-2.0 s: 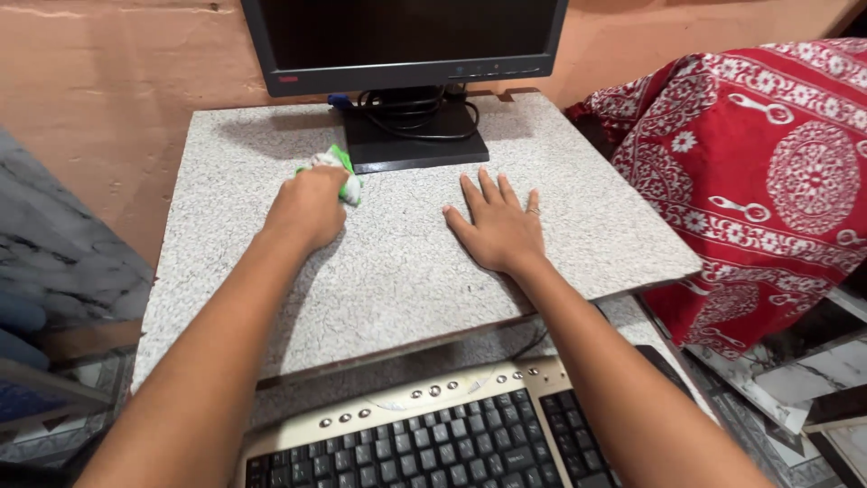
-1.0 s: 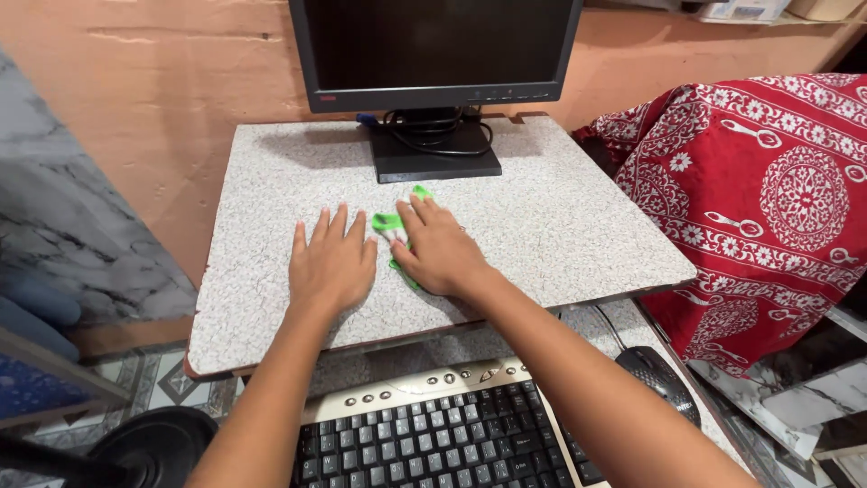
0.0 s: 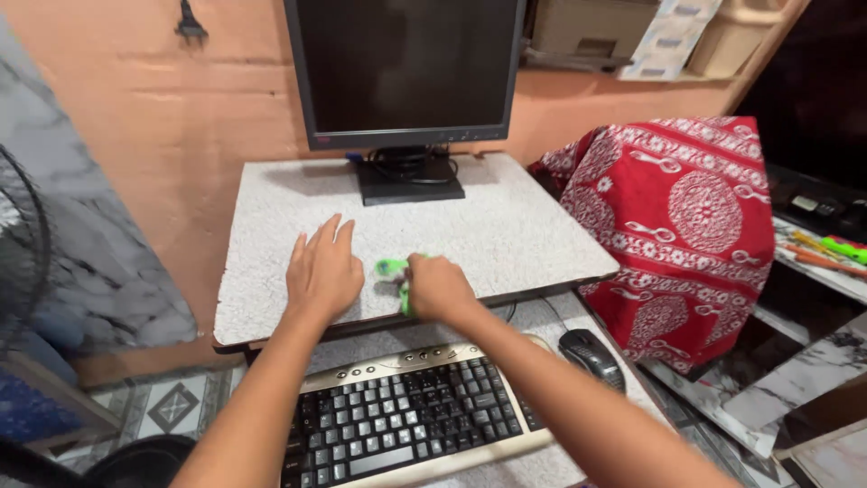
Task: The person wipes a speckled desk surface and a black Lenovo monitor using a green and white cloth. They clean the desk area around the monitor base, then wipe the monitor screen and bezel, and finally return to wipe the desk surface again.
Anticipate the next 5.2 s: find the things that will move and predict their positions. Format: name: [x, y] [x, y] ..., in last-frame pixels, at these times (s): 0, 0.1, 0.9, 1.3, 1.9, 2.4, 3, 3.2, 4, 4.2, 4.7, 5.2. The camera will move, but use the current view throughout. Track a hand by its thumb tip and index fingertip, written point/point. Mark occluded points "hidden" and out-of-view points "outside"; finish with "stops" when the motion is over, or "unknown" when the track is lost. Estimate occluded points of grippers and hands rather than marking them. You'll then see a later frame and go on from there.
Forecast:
green and white cloth: [398, 277] [407, 248] outside outside outside outside outside outside outside outside outside outside
left hand: [347, 257]/[346, 222] [340, 253]/[342, 214] outside outside outside outside outside outside outside outside outside outside
right hand: [409, 271]/[414, 269] [414, 234]/[417, 245] outside outside outside outside outside outside outside outside outside outside

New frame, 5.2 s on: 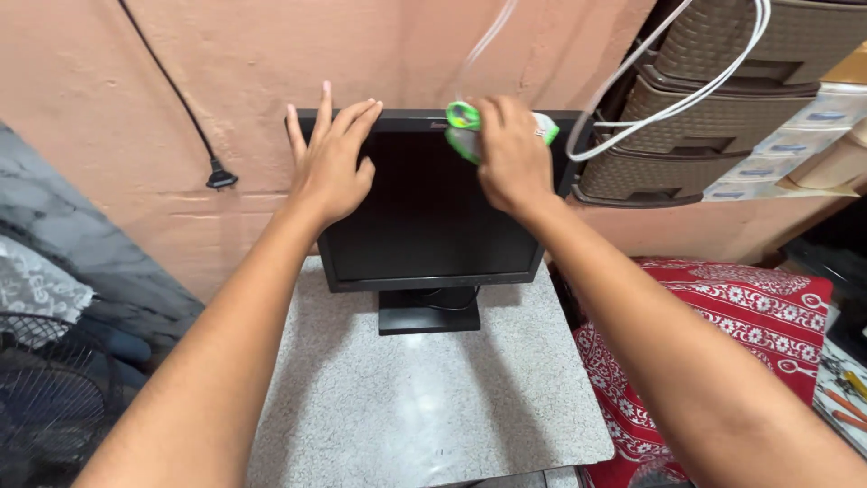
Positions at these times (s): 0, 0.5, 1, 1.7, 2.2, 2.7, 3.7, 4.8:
green and white cloth: [477, 133] [376, 119] [497, 137] [374, 116] [538, 132] [366, 116] [353, 93] [344, 208]
left hand: [365, 166]/[373, 103] [319, 153]/[332, 103] [325, 162]/[343, 105] [302, 156]/[325, 99] [302, 150]/[326, 103] [298, 127]/[282, 88] [260, 167]/[306, 160] [249, 165]/[299, 176]
right hand: [493, 149]/[474, 103] [391, 120]/[367, 69] [505, 148]/[480, 107] [344, 136]/[348, 93] [533, 105]/[550, 108] [328, 105]/[344, 103] [330, 110]/[299, 76] [348, 242]/[320, 231]

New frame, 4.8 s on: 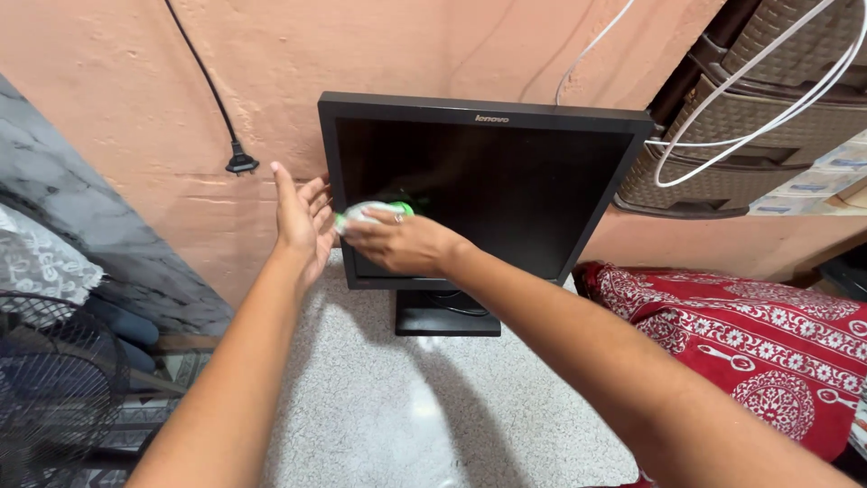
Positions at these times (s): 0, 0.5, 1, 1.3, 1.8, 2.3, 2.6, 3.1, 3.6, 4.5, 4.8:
green and white cloth: [371, 217] [471, 130] [582, 122] [519, 131] [623, 137] [602, 193] [617, 164] [617, 154] [574, 252] [585, 241] [607, 217]
left hand: [274, 169]/[323, 181] [414, 146]/[383, 88] [416, 156]/[390, 96] [412, 166]/[393, 101] [409, 168]/[393, 99] [410, 172]/[393, 102] [412, 173]/[393, 103] [474, 190]/[483, 115] [487, 199]/[508, 116] [380, 247]/[318, 198] [364, 257]/[323, 214]
right hand: [374, 253]/[344, 241] [481, 139]/[458, 101] [563, 124]/[562, 107] [526, 144]/[514, 101] [640, 141]/[663, 95] [619, 180]/[617, 173] [633, 161]/[641, 139] [620, 159]/[648, 129] [581, 270]/[583, 248] [588, 251]/[611, 216] [581, 238]/[631, 212]

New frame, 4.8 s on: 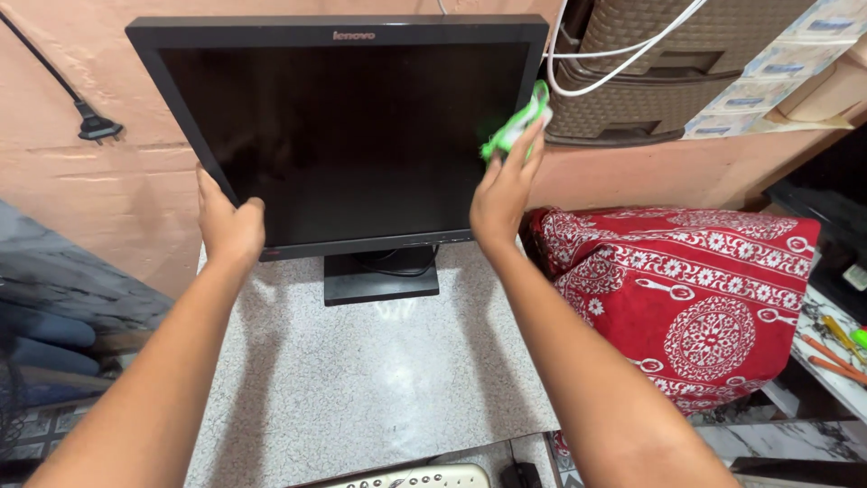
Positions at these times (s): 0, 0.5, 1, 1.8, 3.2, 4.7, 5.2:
green and white cloth: [520, 125] [495, 215] [269, 249] [470, 222] [407, 231] [162, 35] [216, 143]
left hand: [255, 203]/[196, 157] [260, 223]/[214, 178] [232, 205]/[225, 193] [242, 221]/[228, 200] [256, 237]/[227, 207] [184, 64]/outside [223, 159]/[212, 144]
right hand: [497, 155]/[543, 115] [458, 221]/[507, 215] [272, 279]/[270, 263] [454, 233]/[473, 219] [378, 243]/[388, 231] [297, 72]/outside [284, 65]/outside

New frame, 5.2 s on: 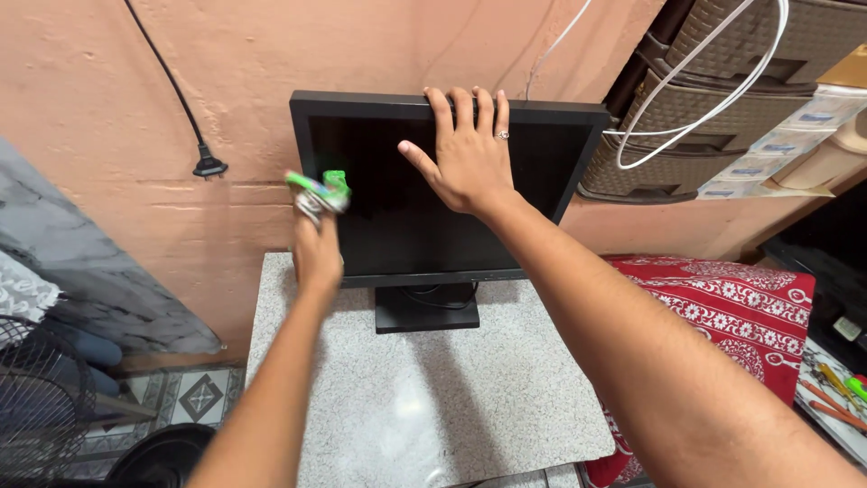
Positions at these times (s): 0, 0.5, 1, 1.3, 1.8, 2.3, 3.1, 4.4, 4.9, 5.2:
green and white cloth: [320, 194] [310, 170] [312, 129] [323, 169] [340, 285] [396, 305] [376, 207] [349, 266] [355, 192] [385, 272]
left hand: [327, 208]/[313, 194] [299, 164]/[311, 169] [298, 135]/[293, 123] [325, 178]/[302, 171] [338, 273]/[332, 269] [391, 296]/[395, 292] [361, 214]/[385, 210] [283, 206]/[314, 194] [280, 211]/[312, 200] [287, 205]/[310, 193]
right hand: [405, 144]/[436, 87] [405, 148]/[437, 91] [404, 147]/[438, 91] [408, 149]/[442, 91] [418, 169]/[440, 93] [461, 263]/[441, 211] [373, 227]/[368, 216] [386, 282]/[353, 283] [389, 220]/[358, 207] [427, 288]/[388, 280]

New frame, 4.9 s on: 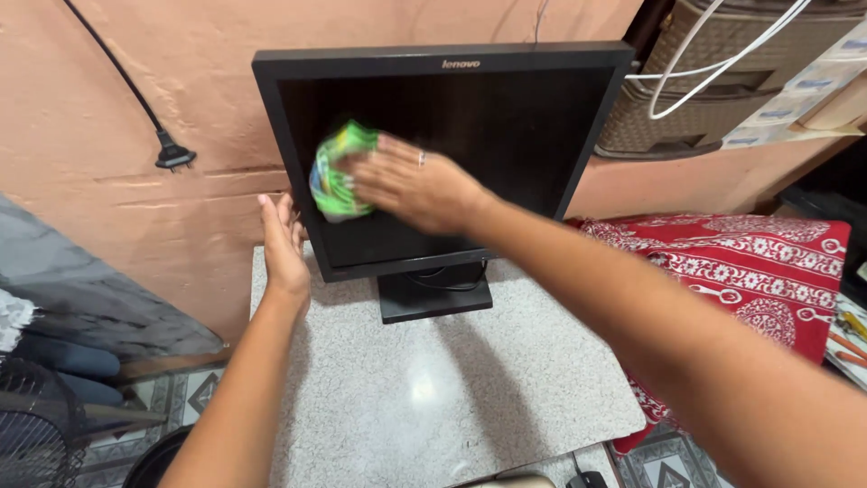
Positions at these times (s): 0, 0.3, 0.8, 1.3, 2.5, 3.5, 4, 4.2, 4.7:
green and white cloth: [344, 171] [388, 257] [396, 176] [430, 121] [466, 188] [461, 262] [617, 91] [597, 37] [509, 247]
left hand: [261, 201]/[297, 185] [267, 194]/[294, 177] [281, 205]/[296, 183] [285, 201]/[292, 183] [304, 229]/[299, 213] [461, 279]/[455, 268] [456, 116]/[487, 55] [461, 81]/outside [457, 88]/[444, 16]
right hand: [386, 200]/[350, 188] [435, 271]/[392, 266] [428, 198]/[407, 184] [416, 133]/[398, 108] [472, 218]/[449, 174] [473, 271]/[462, 254] [601, 125]/[597, 57] [600, 48]/[587, 9] [516, 264]/[501, 258]

